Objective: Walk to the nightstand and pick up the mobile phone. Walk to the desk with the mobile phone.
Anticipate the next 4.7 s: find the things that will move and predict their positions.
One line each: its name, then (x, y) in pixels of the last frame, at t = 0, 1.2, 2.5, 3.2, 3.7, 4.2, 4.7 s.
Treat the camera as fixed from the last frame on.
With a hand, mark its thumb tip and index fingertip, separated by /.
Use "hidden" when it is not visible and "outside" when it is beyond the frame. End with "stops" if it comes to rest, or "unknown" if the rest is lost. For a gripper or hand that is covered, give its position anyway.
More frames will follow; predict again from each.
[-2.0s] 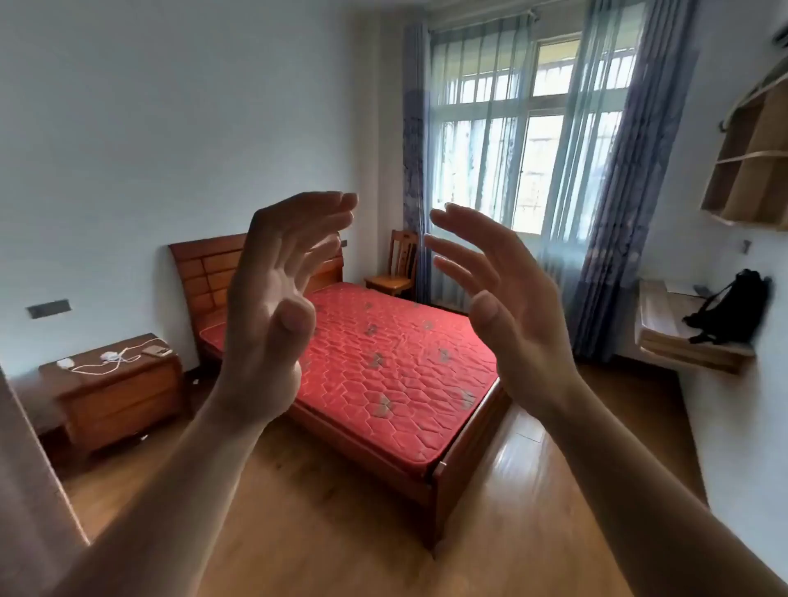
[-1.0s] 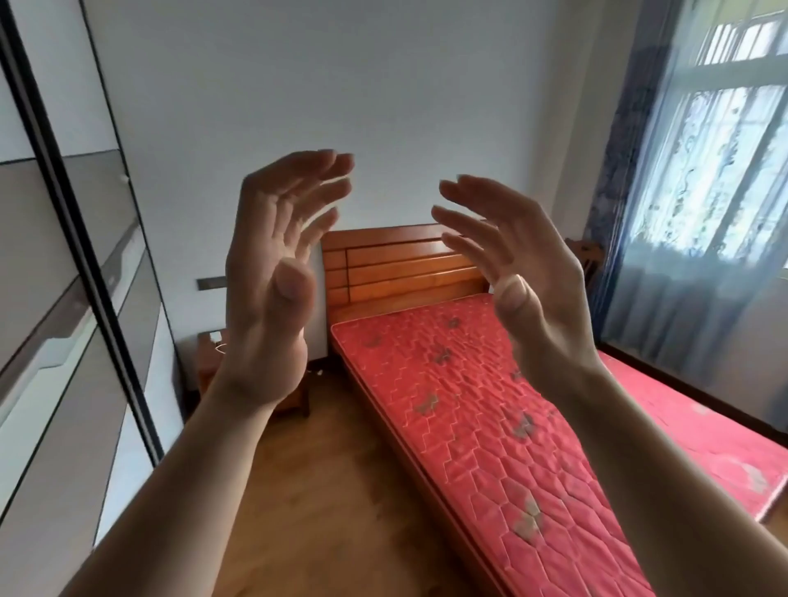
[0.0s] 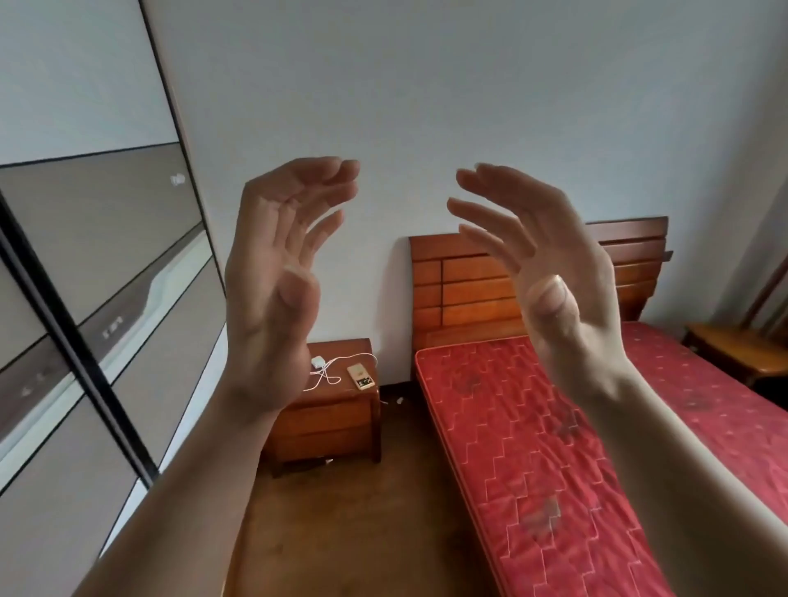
gold-backed mobile phone: (359, 375) (359, 375) (361, 374) (387, 254) (479, 249) (610, 420) outside
left hand: (306, 242)/(332, 163) (355, 177)/(358, 172) (359, 367)/(349, 371) (384, 247)/(388, 252) (476, 244)/(478, 245) (593, 382)/(590, 385) outside
right hand: (528, 254)/(479, 176) (386, 184)/(381, 180) (361, 367)/(368, 368) (394, 246)/(390, 253) (495, 229)/(486, 236) (639, 376)/(632, 387) unknown

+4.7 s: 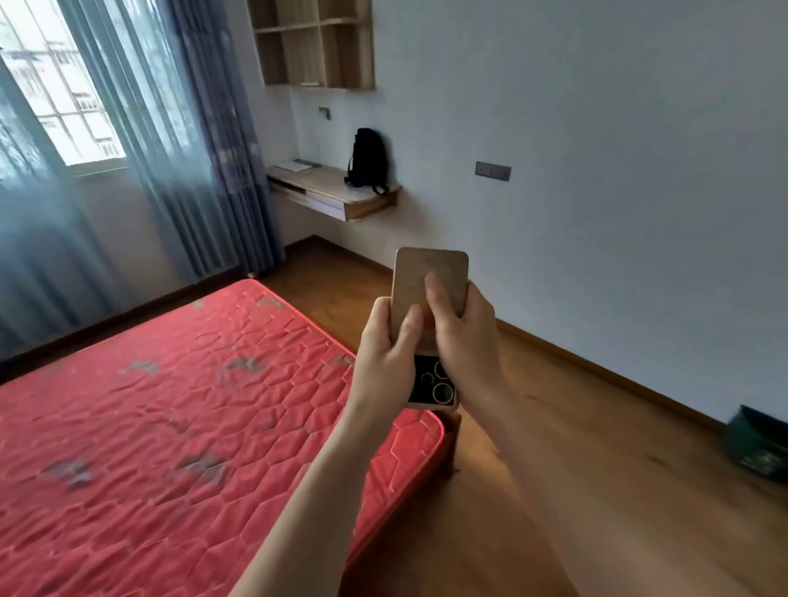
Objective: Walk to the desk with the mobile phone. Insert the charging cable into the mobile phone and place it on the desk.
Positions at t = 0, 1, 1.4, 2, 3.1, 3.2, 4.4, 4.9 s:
gold-backed mobile phone: (427, 327) (514, 187) (462, 172) (398, 155) (297, 139) (293, 136) (292, 143) (317, 160)
left hand: (417, 308)/(422, 319) (522, 149)/(528, 153) (463, 144)/(470, 146) (397, 129)/(400, 133) (293, 124)/(292, 124) (289, 122)/(289, 122) (287, 127)/(287, 127) (306, 145)/(306, 144)
right hand: (430, 275)/(424, 285) (530, 145)/(523, 152) (471, 138)/(469, 144) (399, 128)/(396, 136) (294, 118)/(294, 121) (291, 117)/(290, 119) (292, 124)/(287, 130) (302, 145)/(302, 150)

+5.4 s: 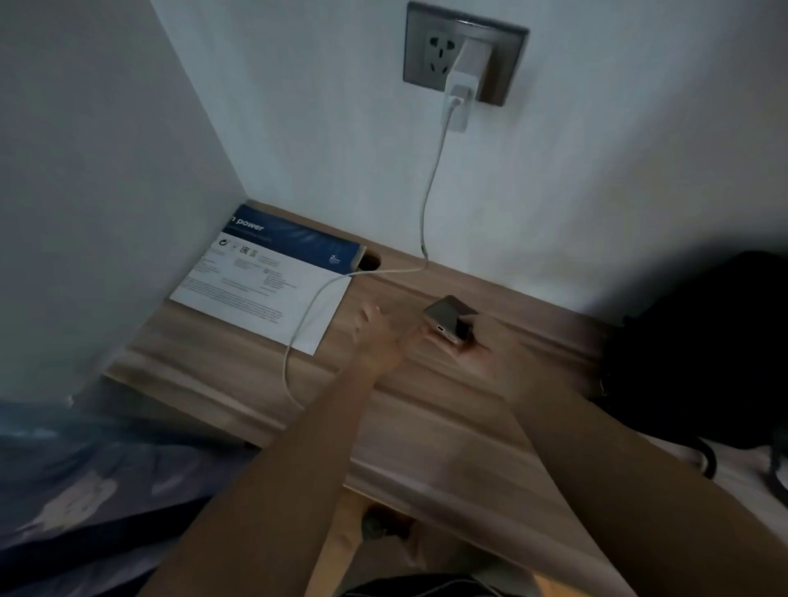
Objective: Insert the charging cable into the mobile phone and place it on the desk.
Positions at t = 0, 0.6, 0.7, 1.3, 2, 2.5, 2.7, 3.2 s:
gold-backed mobile phone: (451, 319) (456, 313) (456, 311) (446, 310) (461, 308) (474, 314) (472, 319) (454, 347)
white charging cable: (364, 272) (362, 273) (360, 271) (354, 284) (359, 294) (366, 300) stops
left hand: (402, 323)/(368, 300) (384, 311)/(377, 317) (402, 314)/(399, 327) (420, 318)/(422, 350) (428, 332)/(438, 353) (440, 340)/(453, 365) (441, 349)/(452, 368) (444, 389)/(426, 358)
right hand: (455, 326)/(447, 317) (456, 317)/(448, 309) (457, 313)/(446, 306) (443, 310)/(436, 306) (462, 306)/(455, 314) (473, 313)/(465, 315) (472, 319)/(463, 322) (453, 344)/(448, 349)

